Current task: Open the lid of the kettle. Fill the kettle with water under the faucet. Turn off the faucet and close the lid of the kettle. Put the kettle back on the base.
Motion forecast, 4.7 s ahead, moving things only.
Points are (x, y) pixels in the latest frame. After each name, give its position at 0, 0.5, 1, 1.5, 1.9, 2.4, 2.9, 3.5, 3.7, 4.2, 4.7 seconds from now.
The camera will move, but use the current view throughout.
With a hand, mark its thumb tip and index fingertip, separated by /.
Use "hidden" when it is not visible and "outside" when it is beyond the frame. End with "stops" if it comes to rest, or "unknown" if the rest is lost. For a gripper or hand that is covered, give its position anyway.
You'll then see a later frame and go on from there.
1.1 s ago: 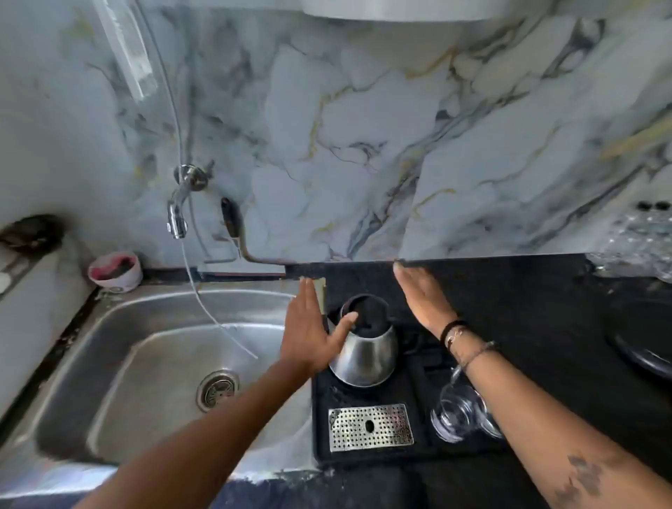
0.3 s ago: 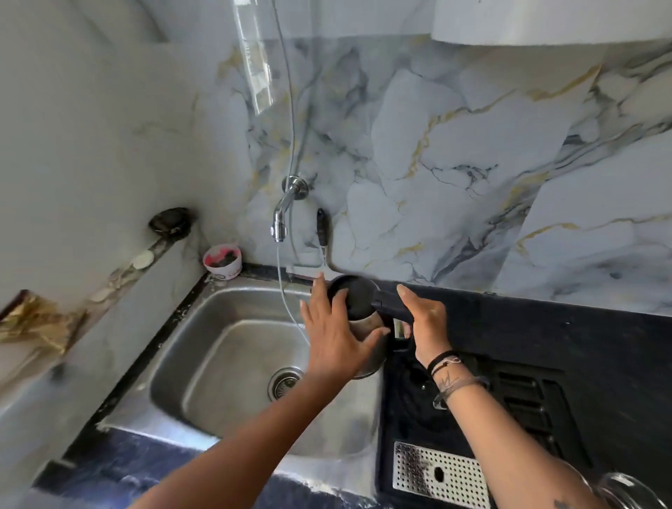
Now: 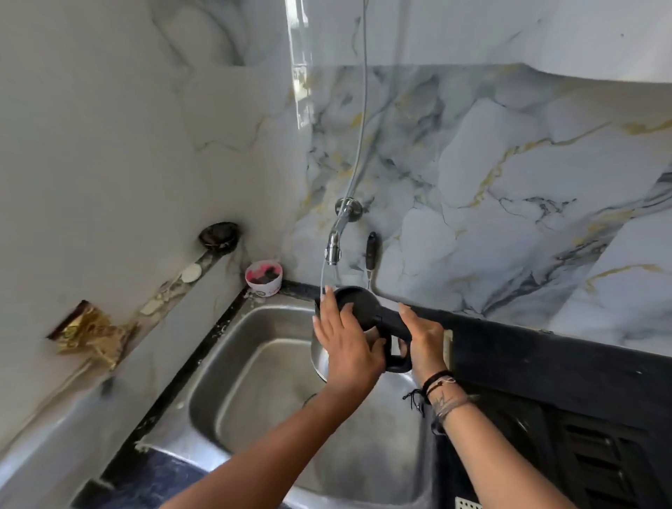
steel electric kettle with black lid and handle: (352, 336) (320, 318) (319, 312) (333, 310) (327, 301) (328, 305) (335, 307) (402, 326) (444, 338) (522, 415) (531, 432)
left hand: (375, 342)/(354, 310) (360, 323)/(367, 279) (375, 310)/(367, 266) (340, 253)/(330, 264) (343, 253)/(334, 256) (344, 254)/(333, 259) (343, 246)/(324, 245) (409, 346)/(395, 274) (444, 365)/(417, 297) (541, 462)/(496, 374) (547, 480)/(507, 391)
right hand: (397, 307)/(392, 324) (372, 302)/(367, 309) (372, 301)/(367, 302) (374, 286)/(369, 295) (371, 277)/(366, 290) (371, 279)/(364, 286) (375, 280)/(369, 289) (455, 297)/(451, 315) (498, 305)/(496, 321) (580, 382)/(566, 402) (586, 402)/(579, 428)

